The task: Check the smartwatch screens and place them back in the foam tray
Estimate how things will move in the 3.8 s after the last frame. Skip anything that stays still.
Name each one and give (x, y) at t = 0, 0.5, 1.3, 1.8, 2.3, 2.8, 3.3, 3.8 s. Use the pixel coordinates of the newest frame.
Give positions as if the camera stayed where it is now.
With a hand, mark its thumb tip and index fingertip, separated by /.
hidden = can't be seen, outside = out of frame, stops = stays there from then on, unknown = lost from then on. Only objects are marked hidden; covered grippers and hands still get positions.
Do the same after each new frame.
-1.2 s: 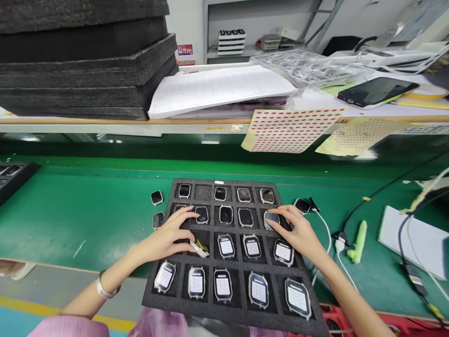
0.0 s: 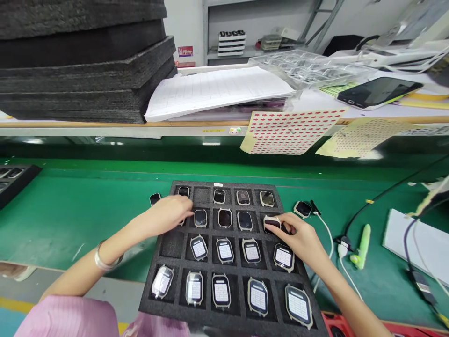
silver smartwatch: (182, 221) (185, 214) (203, 193) (200, 204) (196, 203) (191, 207) stops
silver smartwatch: (273, 224) (263, 216) (244, 199) (248, 211) (246, 205) (245, 209) stops
left hand: (192, 215)/(189, 219) (183, 210)/(183, 210) (204, 185)/(207, 187) (211, 205)/(208, 202) (204, 205)/(203, 194) (200, 208)/(198, 199) stops

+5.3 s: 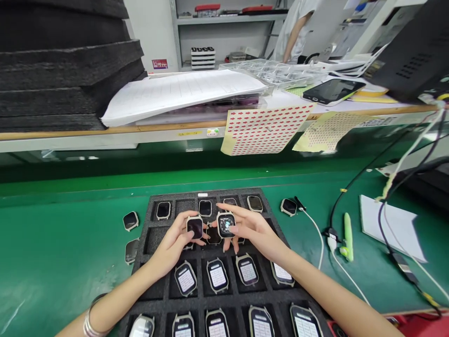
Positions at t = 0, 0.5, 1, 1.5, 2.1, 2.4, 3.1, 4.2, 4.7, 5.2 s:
silver smartwatch: (195, 227) (189, 227) (186, 227) (181, 233) (181, 230) (181, 232) (182, 238) (182, 236) (179, 235) (184, 230)
silver smartwatch: (226, 225) (225, 229) (265, 229) (264, 227) stops
silver smartwatch: (237, 235) (237, 235) (237, 235) (233, 235) (215, 213) (215, 224) (220, 230) (217, 233) (218, 234) (215, 230)
left hand: (194, 229)/(199, 213) (195, 232)/(195, 215) (194, 232)/(191, 214) (190, 234)/(187, 225) (192, 232)/(187, 217) (191, 233)/(188, 219) (189, 239)/(189, 229) (188, 238)/(189, 225) (187, 237)/(187, 223) (193, 237)/(190, 215)
right hand: (229, 226)/(218, 201) (224, 245)/(215, 207) (268, 239)/(256, 218) (234, 233)/(232, 222) (221, 210)/(210, 199) (222, 226)/(211, 209) (227, 231)/(212, 214) (222, 232)/(209, 218) (222, 235)/(209, 221) (222, 231)/(208, 216)

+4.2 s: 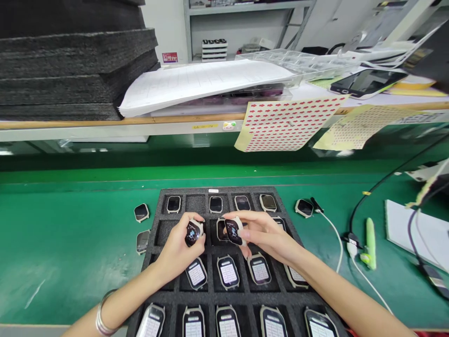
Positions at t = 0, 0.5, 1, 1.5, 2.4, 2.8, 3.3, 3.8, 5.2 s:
silver smartwatch: (234, 231) (235, 232) (230, 228) (235, 231) (251, 229) hidden hidden hidden hidden
silver smartwatch: (221, 229) (221, 229) (221, 229) (221, 229) (221, 229) (223, 230) (223, 227) (231, 228) (227, 223)
left hand: (199, 235)/(201, 221) (199, 233)/(199, 219) (206, 234)/(203, 212) (200, 233)/(204, 214) (202, 230)/(201, 211) (201, 231)/(199, 216) (202, 234)/(199, 210) (201, 233)/(200, 210) (200, 238)/(202, 217)
right hand: (238, 231)/(223, 216) (238, 234)/(223, 218) (238, 230)/(222, 213) (235, 231)/(223, 209) (252, 240)/(243, 218) (228, 231)/(225, 224) (217, 226)/(214, 228) (225, 219)/(216, 223) (233, 222)/(217, 206)

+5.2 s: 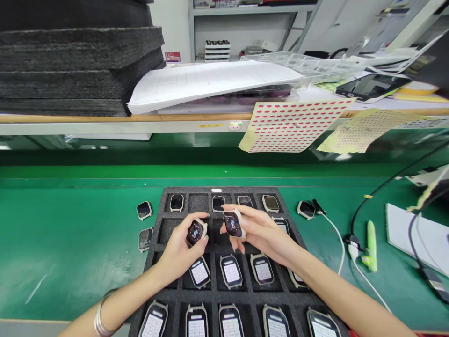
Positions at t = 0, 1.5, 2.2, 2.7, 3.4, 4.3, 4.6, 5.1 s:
silver smartwatch: (196, 231) (193, 232) (196, 229) (199, 226) (202, 229) (199, 228) (199, 228) (179, 213)
silver smartwatch: (233, 223) (234, 230) (232, 224) (235, 225) (238, 225) (228, 229) (224, 232) (213, 228)
left hand: (203, 237)/(206, 216) (199, 235)/(203, 217) (209, 238)/(205, 212) (205, 235)/(205, 211) (204, 236)/(207, 215) (205, 226)/(204, 214) (204, 226)/(204, 214) (186, 215)/(184, 199)
right hand: (239, 221)/(222, 205) (238, 225)/(221, 215) (237, 224)/(220, 211) (230, 240)/(227, 212) (235, 225)/(228, 210) (228, 247)/(218, 215) (226, 246)/(217, 220) (222, 242)/(203, 221)

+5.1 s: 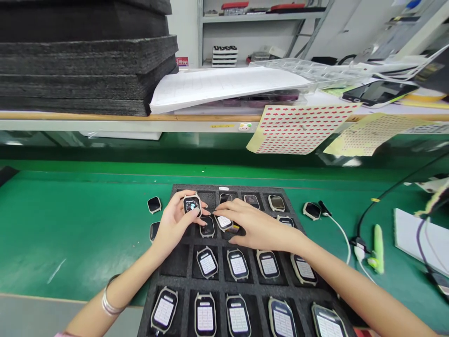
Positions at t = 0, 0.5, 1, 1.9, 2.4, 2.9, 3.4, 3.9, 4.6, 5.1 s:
silver smartwatch: (192, 206) (186, 203) (188, 206) (192, 215) (195, 218) (196, 220) (196, 221) (195, 222) (196, 222) (199, 213)
silver smartwatch: (207, 227) (205, 226) (205, 225) (224, 205) (223, 212) (225, 215) (225, 216) (225, 216) (225, 216) (227, 208)
left hand: (200, 208)/(196, 194) (197, 206)/(191, 191) (198, 207)/(193, 193) (204, 214)/(201, 198) (208, 218)/(204, 201) (205, 224)/(207, 203) (204, 224)/(207, 204) (203, 225)/(206, 204) (207, 224)/(206, 203) (200, 217)/(204, 197)
right hand: (230, 237)/(213, 216) (204, 232)/(204, 224) (205, 232)/(204, 220) (230, 203)/(215, 190) (228, 213)/(212, 202) (230, 217)/(213, 205) (229, 219)/(214, 206) (229, 220)/(212, 204) (229, 220)/(211, 203) (228, 221)/(218, 195)

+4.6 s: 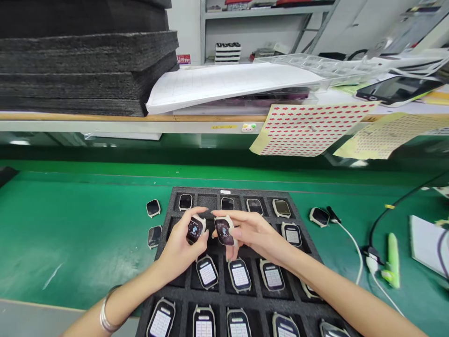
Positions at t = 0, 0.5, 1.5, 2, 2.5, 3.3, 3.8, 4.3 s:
silver smartwatch: (195, 229) (198, 219) (183, 207) (178, 215) (184, 219) (178, 231) (186, 244) (179, 257)
silver smartwatch: (224, 230) (226, 220) (214, 234) (205, 245) stops
silver smartwatch: (227, 203) (227, 203) (227, 203) (227, 203) (226, 203) (228, 195) (230, 199) (238, 203)
silver smartwatch: (185, 201) (185, 201) (185, 201) (185, 201) (185, 201) (185, 201) (185, 201) (185, 213)
left hand: (206, 232)/(205, 208) (199, 225)/(203, 202) (188, 212)/(187, 188) (191, 211)/(193, 193) (192, 212)/(195, 196) (186, 234)/(191, 213) (196, 254)/(187, 222) (188, 214)/(186, 211)
right hand: (229, 230)/(211, 210) (229, 231)/(218, 200) (215, 248)/(206, 219) (212, 223)/(207, 205) (226, 205)/(229, 202) (227, 197)/(231, 195) (228, 197)/(234, 198) (238, 201)/(231, 189)

